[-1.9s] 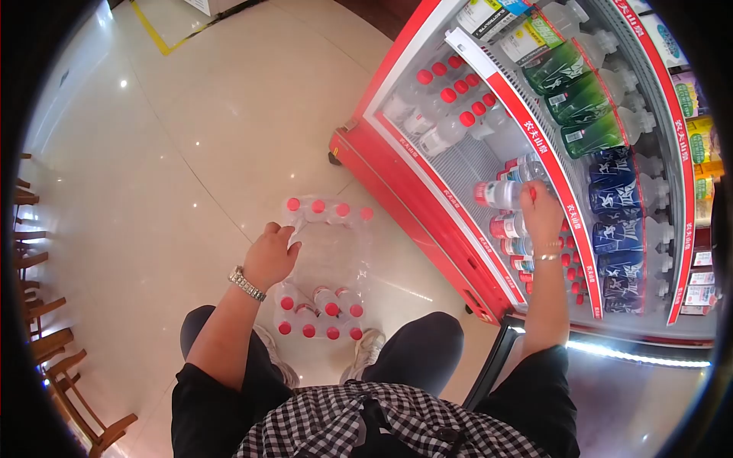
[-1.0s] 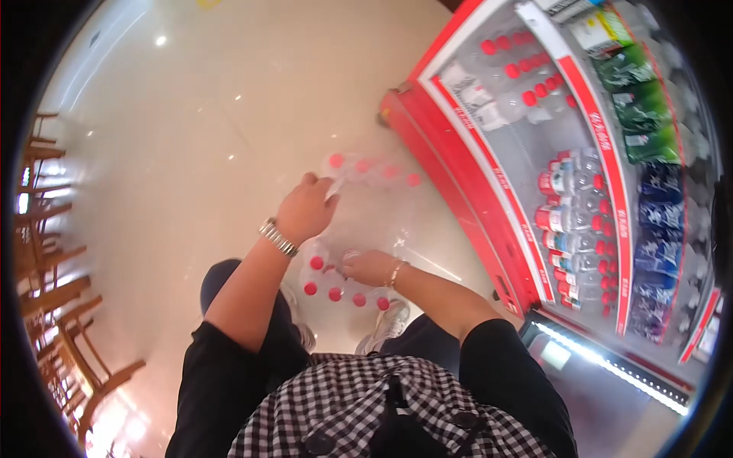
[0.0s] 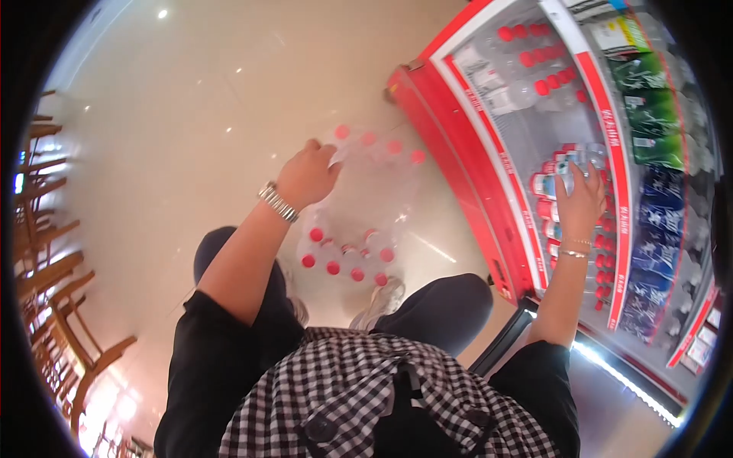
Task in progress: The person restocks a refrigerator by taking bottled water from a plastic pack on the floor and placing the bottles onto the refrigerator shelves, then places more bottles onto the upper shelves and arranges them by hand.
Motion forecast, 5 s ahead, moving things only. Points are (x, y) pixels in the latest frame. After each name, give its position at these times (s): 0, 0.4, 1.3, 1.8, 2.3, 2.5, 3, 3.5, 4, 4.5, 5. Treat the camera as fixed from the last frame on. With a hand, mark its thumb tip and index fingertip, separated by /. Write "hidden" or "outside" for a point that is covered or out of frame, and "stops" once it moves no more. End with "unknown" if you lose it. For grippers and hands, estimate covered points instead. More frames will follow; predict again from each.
clear plastic bottle pack: (364, 204) (363, 194) (378, 199) (381, 200) (369, 198) (366, 199) (370, 194) (369, 199) (361, 202) (368, 195) (373, 192)
red-capped water bottle: (318, 228) (324, 224) (581, 144) (575, 132) (581, 133) (581, 133) (581, 133) (581, 133) hidden hidden hidden
red-capped water bottle: (379, 246) (379, 246) (379, 246) (379, 246) (379, 246) (379, 246) (374, 219) (566, 149) (575, 140) stops
red-capped water bottle: (354, 263) (354, 263) (354, 263) (354, 263) (354, 263) (354, 263) (354, 263) (354, 263) (354, 263) (355, 254) (364, 250)
left hand: (336, 165)/(333, 152) (335, 169)/(332, 154) (343, 171)/(342, 166) (338, 184)/(336, 177) (332, 171)/(331, 163) (330, 167)/(328, 160) (334, 165)/(332, 156) (332, 166)/(330, 159) (334, 165)/(330, 160) (340, 165)/(336, 159) (342, 228)/(344, 218)
right hand: (557, 179)/(566, 166) (332, 238)/(323, 217) (587, 141)/(598, 142) (576, 112)/(592, 116) (535, 124)/(548, 116) (395, 221)/(393, 208) (397, 220)/(396, 211) (577, 145)/(585, 138) (484, 154)/(485, 138) (351, 272)/(350, 263) (358, 272)/(362, 260)

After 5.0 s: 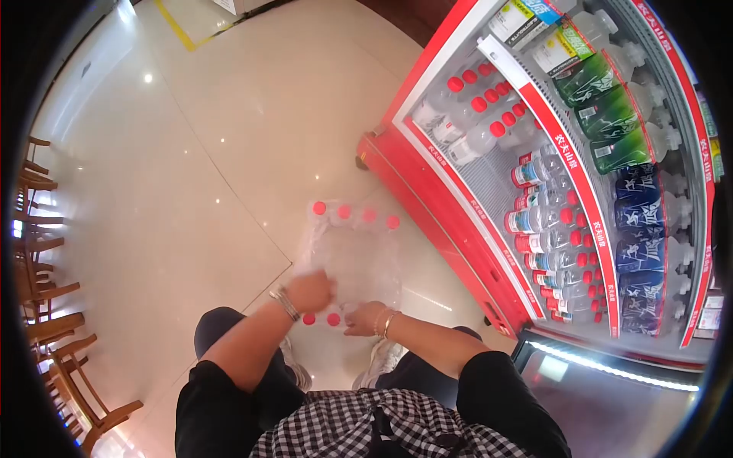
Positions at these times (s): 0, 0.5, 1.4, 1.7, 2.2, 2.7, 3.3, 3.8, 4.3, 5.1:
red-capped water bottle: (354, 315) (415, 246) (529, 178) (529, 178) (529, 178) (529, 178) (526, 176) (537, 172) (537, 172) hidden
red-capped water bottle: (333, 315) (330, 309) (327, 316) (330, 313) (336, 316) (494, 210) (526, 202) (533, 193) (525, 197) (525, 197)
red-capped water bottle: (369, 332) (369, 332) (369, 332) (372, 314) (376, 316) (382, 319) (382, 319) (382, 319) (382, 319) (375, 312)
red-capped water bottle: (309, 315) (309, 315) (309, 315) (309, 315) (309, 315) (309, 315) (309, 315) (309, 315) (309, 315) (328, 277)
left hand: (328, 298)/(330, 289) (328, 338)/(335, 325) (330, 346)/(334, 336) (333, 343)/(336, 332) (329, 340)/(325, 336) (332, 338)/(324, 332) (335, 337)/(322, 333) (337, 336)/(324, 333) (331, 282)/(315, 280) (307, 248)/(310, 253)
right hand: (351, 336)/(353, 325) (433, 250)/(436, 242) (453, 212)/(452, 198) (361, 331)/(363, 322) (334, 329)/(325, 311) (515, 210)/(520, 195) (513, 189)/(516, 169) (493, 186)/(498, 178) (447, 222)/(445, 204) (376, 331)/(374, 316)

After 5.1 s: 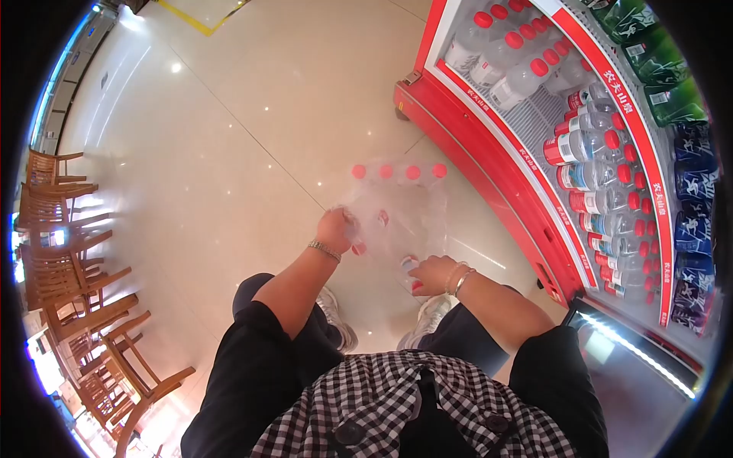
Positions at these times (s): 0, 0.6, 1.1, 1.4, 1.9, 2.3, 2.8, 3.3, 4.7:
clear plastic bottle pack: (397, 223) (394, 200) (391, 211) (385, 222) (386, 213) (383, 209) (387, 224) (388, 219) (332, 246)
red-capped water bottle: (413, 273) (410, 266) (407, 261) (405, 265) (401, 266) (398, 267) (394, 268) (402, 270) (419, 286)
red-capped water bottle: (369, 235) (362, 235) (356, 236) (348, 238) (361, 237) (355, 232) (350, 229) (362, 235) (360, 282)
left hand: (344, 206)/(347, 211) (346, 200)/(354, 210) (347, 204)/(340, 210) (333, 209)/(332, 206) (341, 202)/(334, 206) (359, 245)/(335, 227) (331, 235)/(334, 241) (340, 231)/(346, 232) (274, 273)/(277, 302)
right hand: (417, 292)/(416, 276) (362, 254)/(367, 228) (395, 265)/(401, 249) (402, 291)/(397, 280) (403, 258)/(401, 254) (397, 249)/(394, 248) (383, 282)/(379, 275) (372, 245)/(364, 227) (423, 293)/(429, 281)

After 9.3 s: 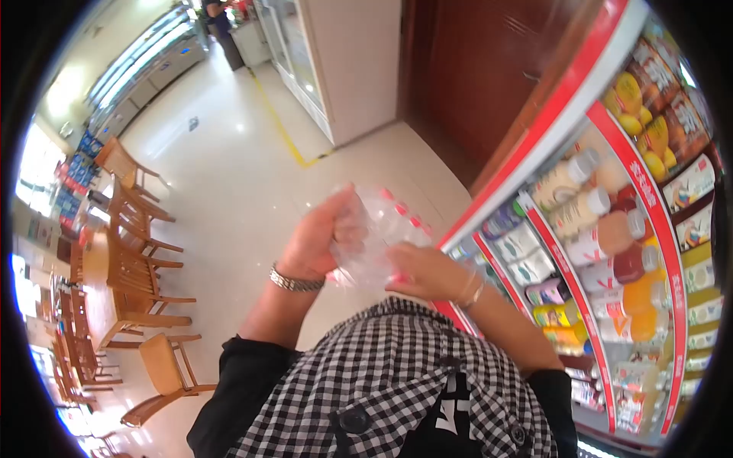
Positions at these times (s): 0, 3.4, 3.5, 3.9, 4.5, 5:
clear plastic bottle pack: (376, 238) hidden hidden hidden hidden (377, 256)

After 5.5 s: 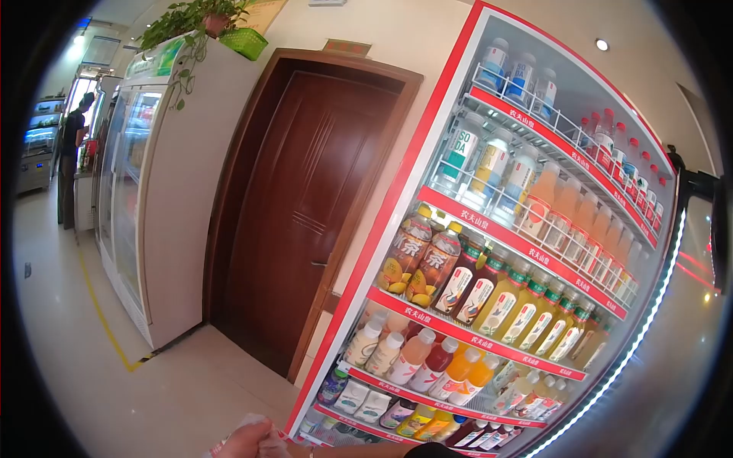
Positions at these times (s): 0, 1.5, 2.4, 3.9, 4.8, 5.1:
clear plastic bottle pack: (275, 447) (256, 444) (289, 430) hidden (303, 390) (297, 419)
red-capped water bottle: hidden (269, 436) (419, 398) (630, 119) (610, 143) hidden
left hand: (267, 423)/(273, 432) (247, 406)/(250, 426) (250, 391)/(260, 407) (270, 361)/(277, 379) (265, 372)/(274, 388) (259, 379)/(266, 394)
right hand: (268, 452)/(265, 451) (281, 440)/(281, 436) (476, 378)/(456, 369) (624, 111)/(651, 109) (605, 136)/(613, 124) (494, 250)/(493, 226)

